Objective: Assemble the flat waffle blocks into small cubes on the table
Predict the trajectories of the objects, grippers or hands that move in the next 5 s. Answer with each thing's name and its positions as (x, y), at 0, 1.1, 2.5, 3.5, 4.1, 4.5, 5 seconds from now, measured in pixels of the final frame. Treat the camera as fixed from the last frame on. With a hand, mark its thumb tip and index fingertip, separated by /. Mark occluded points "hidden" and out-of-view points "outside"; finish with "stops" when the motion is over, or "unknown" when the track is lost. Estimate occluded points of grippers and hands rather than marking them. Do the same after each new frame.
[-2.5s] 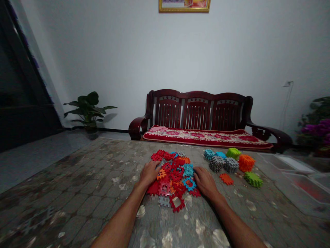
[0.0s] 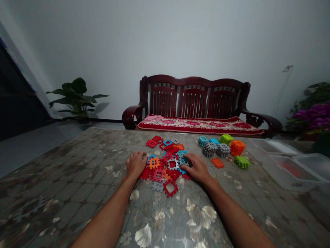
gray waffle block: (186, 161) (187, 159) (187, 157) (213, 147) hidden hidden hidden
right hand: (182, 166)/(182, 155) (183, 163)/(186, 150) (184, 160)/(187, 150) (212, 145)/(217, 139) (217, 152)/(202, 138) (217, 152)/(203, 140) (178, 163)/(176, 157)

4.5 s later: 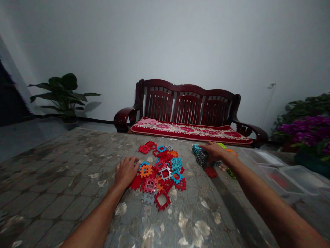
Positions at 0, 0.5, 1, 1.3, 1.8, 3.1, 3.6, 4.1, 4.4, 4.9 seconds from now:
gray frame waffle block: (165, 174) (165, 174) (168, 169) (186, 161) (187, 163) (188, 161) (218, 154) stops
right hand: (211, 161)/(197, 148) (172, 171)/(170, 164) (173, 168)/(170, 165) (188, 160)/(186, 157) (184, 164)/(188, 157) (188, 165)/(188, 155) (218, 155)/(220, 149) (219, 155)/(220, 150) (219, 162)/(215, 159) (177, 177)/(173, 176)

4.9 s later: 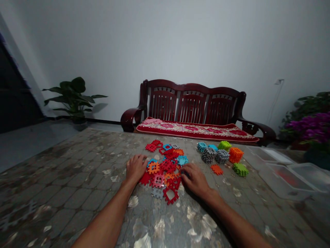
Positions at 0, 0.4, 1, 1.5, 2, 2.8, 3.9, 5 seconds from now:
orange lattice waffle block: (154, 168) (154, 168) (152, 167) (154, 166) (179, 158) (182, 161) (233, 152) (217, 167)
right hand: (183, 174)/(179, 172) (157, 172)/(156, 162) (153, 171)/(156, 165) (158, 169)/(158, 168) (181, 158)/(181, 157) (182, 164)/(183, 157) (231, 156)/(237, 153) (216, 169)/(222, 162)

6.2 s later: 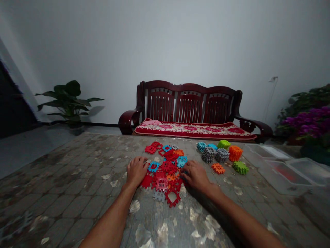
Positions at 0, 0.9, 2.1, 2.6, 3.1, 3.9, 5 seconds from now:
orange openwork waffle block: hidden hidden (181, 170) (180, 168) (181, 168) (183, 164) (218, 166)
right hand: (183, 174)/(181, 174) (179, 173)/(177, 175) (184, 172)/(183, 161) (187, 171)/(183, 161) (180, 170)/(182, 164) (182, 167)/(184, 157) (216, 168)/(223, 159)

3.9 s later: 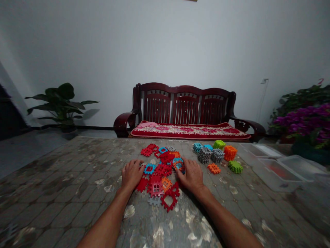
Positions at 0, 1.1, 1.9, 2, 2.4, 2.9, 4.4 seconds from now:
orange openwork waffle block: (178, 166) (213, 166) stops
orange lattice waffle block: (166, 184) (166, 184) (166, 184) (166, 184) (164, 183) (177, 165) (189, 169)
right hand: (178, 169)/(180, 159) (212, 169)/(218, 159) (186, 176)/(183, 174) (176, 178)/(175, 177) (170, 177)/(170, 179) (185, 165)/(181, 164) (191, 174)/(190, 162)

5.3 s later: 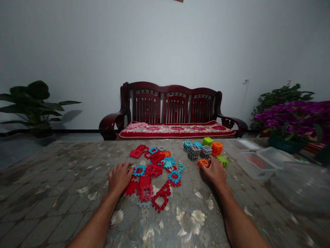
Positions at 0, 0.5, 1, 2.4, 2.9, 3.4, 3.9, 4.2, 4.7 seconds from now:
solid orange waffle block: (167, 154) (167, 154) (167, 154) (167, 154) (177, 166) (183, 167) (183, 167) (200, 160) (191, 166)
right hand: (203, 163)/(207, 156) (201, 166)/(207, 156) (190, 160)/(187, 156) (172, 156)/(169, 153) (182, 166)/(175, 165) (189, 173)/(183, 159) (183, 171)/(184, 157) (198, 164)/(202, 152) (193, 169)/(195, 154)

